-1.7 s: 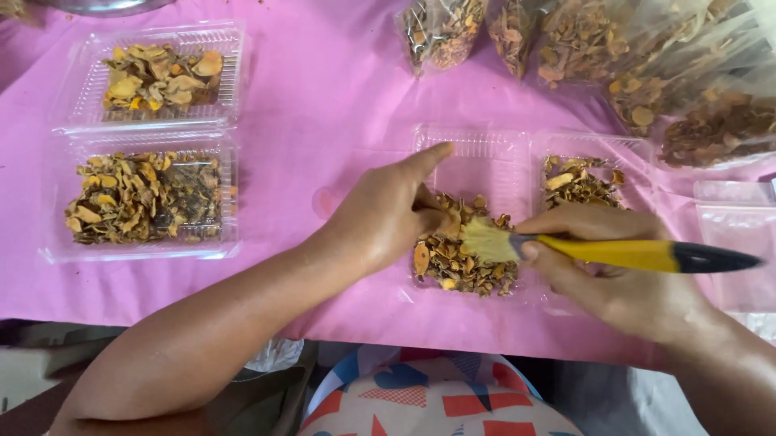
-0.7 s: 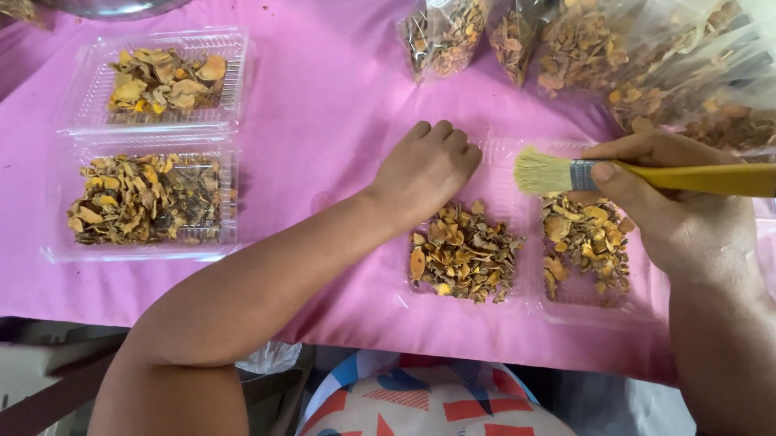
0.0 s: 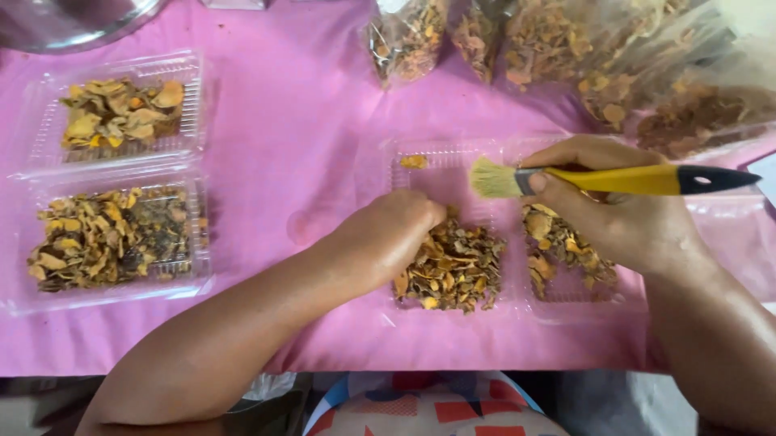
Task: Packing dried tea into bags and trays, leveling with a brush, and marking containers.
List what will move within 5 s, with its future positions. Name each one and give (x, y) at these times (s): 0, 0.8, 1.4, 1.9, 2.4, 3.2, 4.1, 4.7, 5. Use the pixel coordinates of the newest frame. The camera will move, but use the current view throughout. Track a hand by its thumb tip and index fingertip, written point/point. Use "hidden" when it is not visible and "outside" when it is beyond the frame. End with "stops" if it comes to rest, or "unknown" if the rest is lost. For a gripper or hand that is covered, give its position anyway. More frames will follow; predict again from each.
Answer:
yellow-handled paintbrush: (609, 180) (599, 225) (588, 182) (583, 182) (607, 182) (592, 222) (592, 197) (585, 201) (585, 201)
left hand: (404, 241)/(414, 253) (454, 211)/(461, 191) (418, 148)/(436, 146) (436, 228)/(451, 226) (427, 232)/(430, 245) (449, 211)/(455, 206) (466, 251)/(438, 254) (412, 284)/(428, 292) (410, 271)/(432, 276)
right hand: (532, 179)/(522, 168) (534, 221)/(517, 202) (532, 172)/(522, 159) (535, 174)/(524, 162) (552, 177)/(544, 162) (541, 218)/(526, 196) (542, 188)/(527, 173) (538, 192)/(522, 175) (537, 194)/(523, 177)

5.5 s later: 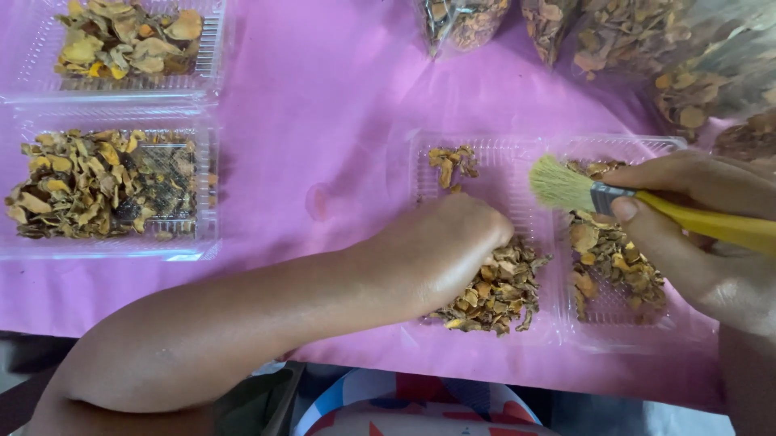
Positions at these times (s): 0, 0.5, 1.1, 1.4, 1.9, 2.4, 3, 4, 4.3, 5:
yellow-handled paintbrush: (679, 216) (651, 283) (703, 277) (680, 294) (693, 218) (687, 214) (672, 218) (709, 248) (701, 247) (675, 300)
left hand: (444, 261)/(459, 271) (494, 240)/(504, 228) (509, 231)/(511, 217) (503, 200)/(508, 191) (456, 148)/(486, 141) (458, 247)/(460, 270) (443, 284)/(459, 298) (507, 228)/(513, 211) (509, 240)/(512, 214) (506, 221)/(511, 188)
right hand: (618, 201)/(604, 177) (587, 268)/(572, 249) (619, 256)/(602, 243) (605, 279)/(589, 246) (625, 193)/(613, 179) (627, 194)/(610, 178) (610, 194)/(594, 172) (631, 226)/(618, 212) (629, 234)/(613, 212) (599, 283)/(582, 259)

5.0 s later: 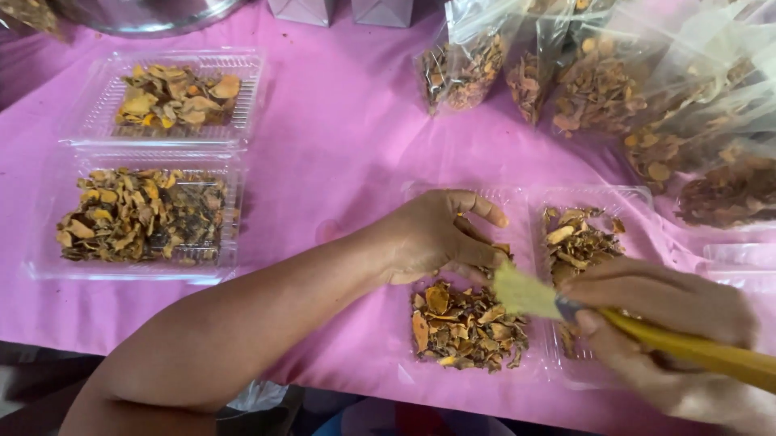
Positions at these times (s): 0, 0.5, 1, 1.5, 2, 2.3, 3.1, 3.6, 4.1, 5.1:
yellow-handled paintbrush: (643, 333) (660, 268) (606, 256) (606, 247) (631, 258) (679, 293) (627, 325) (608, 366) (608, 348) (667, 276)
large yellow dried tea slice: (438, 298) (438, 298) (438, 298) (448, 292) (457, 287) (461, 285) (478, 270) (479, 258) (465, 234) (442, 195)
left hand: (498, 261)/(502, 231) (456, 185)/(460, 177) (450, 213)/(450, 217) (486, 327)/(490, 307) (449, 291)/(480, 298) (492, 266)/(516, 236) (495, 246)/(505, 213) (501, 233)/(505, 203) (457, 210)/(506, 188) (481, 291)/(484, 303)
right hand: (577, 317)/(562, 295) (602, 254)/(591, 236) (555, 239)/(546, 224) (563, 226)/(552, 218) (573, 232)/(571, 214) (632, 284)/(622, 243) (566, 301)/(558, 280) (543, 340)/(524, 316) (555, 330)/(536, 301) (618, 262)/(609, 236)

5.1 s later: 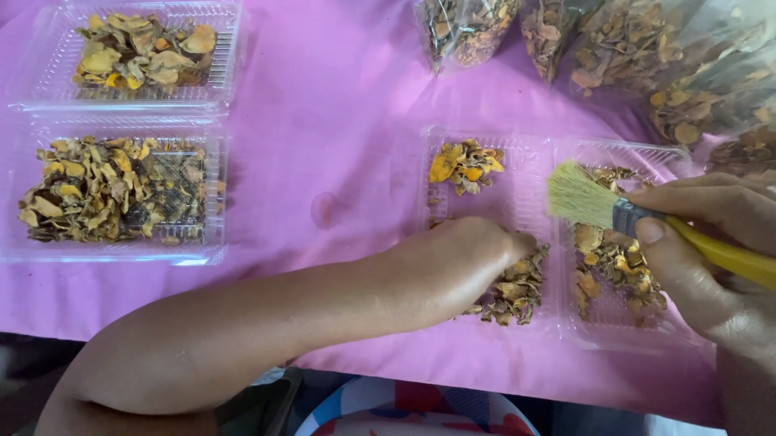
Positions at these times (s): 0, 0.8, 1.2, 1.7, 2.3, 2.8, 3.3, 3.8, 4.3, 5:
yellow-handled paintbrush: (701, 243) (707, 258) (670, 304) (699, 305) (677, 294) (689, 283) (692, 302) (681, 321) (691, 323) (618, 300)
left hand: (490, 263)/(494, 275) (489, 245)/(527, 226) (513, 248)/(521, 204) (513, 229)/(515, 195) (507, 224)/(514, 195) (502, 239)/(516, 200) (511, 228)/(518, 196) (512, 226)/(519, 193) (514, 225)/(520, 195) (510, 210)/(530, 189)
right hand: (644, 228)/(636, 200) (647, 241)/(637, 206) (605, 274)/(591, 255) (622, 277)/(604, 254) (599, 253)/(583, 247) (614, 241)/(594, 231) (615, 260)/(592, 250) (602, 282)/(578, 277) (611, 279)/(586, 276) (568, 266)/(552, 246)

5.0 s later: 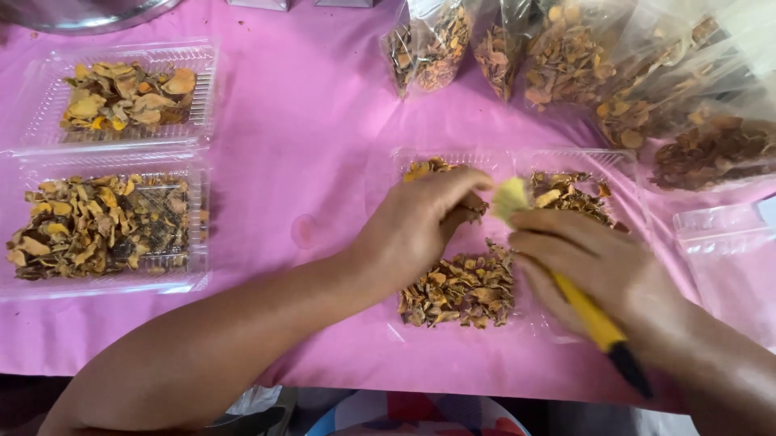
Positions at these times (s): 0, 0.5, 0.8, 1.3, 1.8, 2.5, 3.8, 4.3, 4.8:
yellow-handled paintbrush: (572, 293) (521, 302) (519, 304) (521, 304) (520, 305) (606, 266) (601, 271) (635, 298) (654, 241)
left hand: (473, 218)/(488, 198) (442, 242)/(465, 222) (433, 239)/(459, 225) (424, 238)/(457, 224) (425, 239)/(455, 230) (463, 321)/(475, 292) (438, 298)/(455, 307) (452, 245)/(475, 231) (466, 222)/(475, 191)
right hand: (527, 265)/(510, 248) (512, 273)/(480, 264) (514, 274)/(477, 263) (516, 270)/(477, 262) (519, 271)/(478, 261) (545, 239)/(531, 226) (542, 240)/(529, 228) (551, 280)/(536, 270) (571, 210)/(561, 204)

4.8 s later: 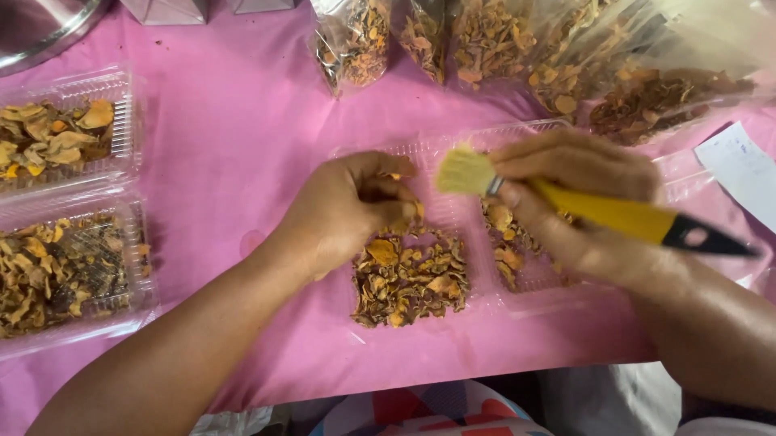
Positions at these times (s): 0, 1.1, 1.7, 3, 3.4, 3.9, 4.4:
yellow-handled paintbrush: (584, 207) (556, 196) (579, 252) (537, 171) (527, 178) (600, 212) (546, 244)
left hand: (414, 213)/(419, 181) (390, 249)/(414, 264) (432, 241)/(446, 228) (416, 232)/(433, 236) (390, 277)/(421, 281) (419, 246)/(435, 234) (415, 263)/(421, 251)
right hand: (503, 188)/(495, 183) (492, 176)/(491, 173) (496, 243)/(486, 234) (480, 170)/(481, 164) (476, 170)/(478, 170) (515, 219)/(502, 204) (483, 263)/(468, 249)

